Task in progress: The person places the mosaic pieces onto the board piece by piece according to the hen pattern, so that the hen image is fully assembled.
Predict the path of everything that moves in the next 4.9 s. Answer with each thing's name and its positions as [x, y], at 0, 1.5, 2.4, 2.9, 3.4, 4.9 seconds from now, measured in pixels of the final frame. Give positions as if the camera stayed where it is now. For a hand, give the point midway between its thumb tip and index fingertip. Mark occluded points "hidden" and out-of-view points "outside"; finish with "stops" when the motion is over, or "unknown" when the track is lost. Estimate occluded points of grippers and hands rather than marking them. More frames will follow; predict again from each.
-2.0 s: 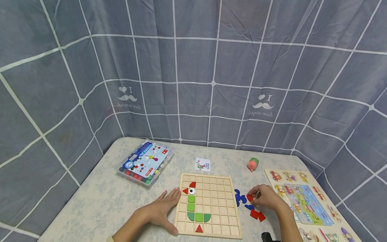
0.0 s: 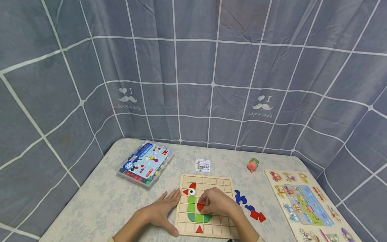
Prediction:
red square mosaic piece: [255, 215] [255, 215] [254, 214] [253, 213] [251, 207] [242, 200]
right hand: [198, 211] [200, 209] [231, 210] [252, 216] [251, 210] [240, 203]

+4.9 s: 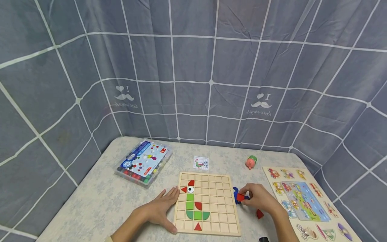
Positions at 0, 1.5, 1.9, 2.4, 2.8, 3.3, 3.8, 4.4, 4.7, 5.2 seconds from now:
red square mosaic piece: [241, 198] [207, 207] stops
red quarter-circle mosaic piece: [259, 214] [259, 214] [259, 214] [259, 214] [259, 214] [259, 214] [259, 214] [256, 213] [249, 209] [250, 207]
right hand: [238, 200] [204, 209] [204, 210] [204, 209] [205, 209] [220, 207] [252, 212] [255, 215] [249, 213] [245, 210]

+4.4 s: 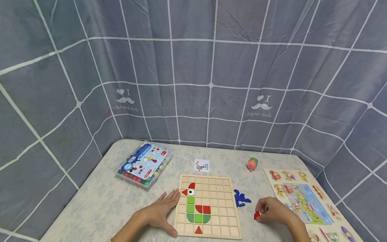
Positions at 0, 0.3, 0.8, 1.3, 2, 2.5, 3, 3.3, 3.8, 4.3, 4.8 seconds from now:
red quarter-circle mosaic piece: [257, 215] [250, 211] [251, 210] [250, 214] [249, 213] [242, 208] [224, 203] [216, 207] [214, 209] stops
right hand: [256, 218] [250, 215] [247, 213] [249, 218] [246, 216] [238, 211] [221, 206] [213, 210] stops

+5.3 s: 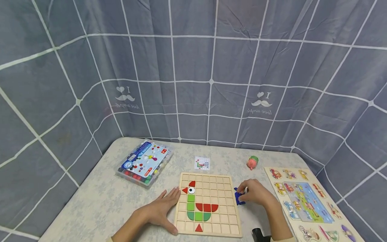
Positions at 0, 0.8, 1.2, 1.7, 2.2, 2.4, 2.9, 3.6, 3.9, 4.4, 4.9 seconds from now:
small blue half-round mosaic piece: [241, 203] [242, 204] [243, 205] [243, 205] [243, 206] [245, 207] [246, 207] [246, 206] [241, 202] [220, 198] [215, 200]
right hand: [236, 198] [243, 205] [244, 208] [243, 207] [240, 205] [242, 204] [246, 210] [246, 210] [240, 206] [218, 201] [213, 204]

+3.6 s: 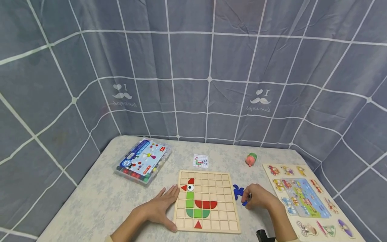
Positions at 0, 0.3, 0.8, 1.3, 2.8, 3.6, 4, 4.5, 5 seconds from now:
small blue half-round mosaic piece: [245, 203] [239, 199] [219, 196] [214, 197] stops
right hand: [245, 207] [239, 203] [217, 199] [212, 201] [228, 198] [234, 200] [238, 203] [240, 204] [238, 199]

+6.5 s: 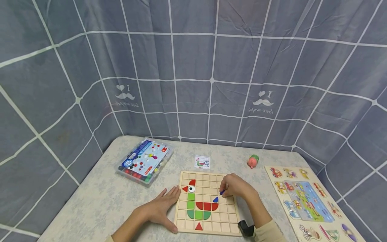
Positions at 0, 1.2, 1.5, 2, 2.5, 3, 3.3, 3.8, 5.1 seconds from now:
small blue half-round mosaic piece: hidden [247, 197] [249, 200] [250, 199] [250, 199] [243, 195] [227, 199] [224, 200] [224, 200]
right hand: [220, 196] [246, 199] [246, 197] [248, 203] [248, 203] [240, 199] [225, 203] [222, 203] [225, 199]

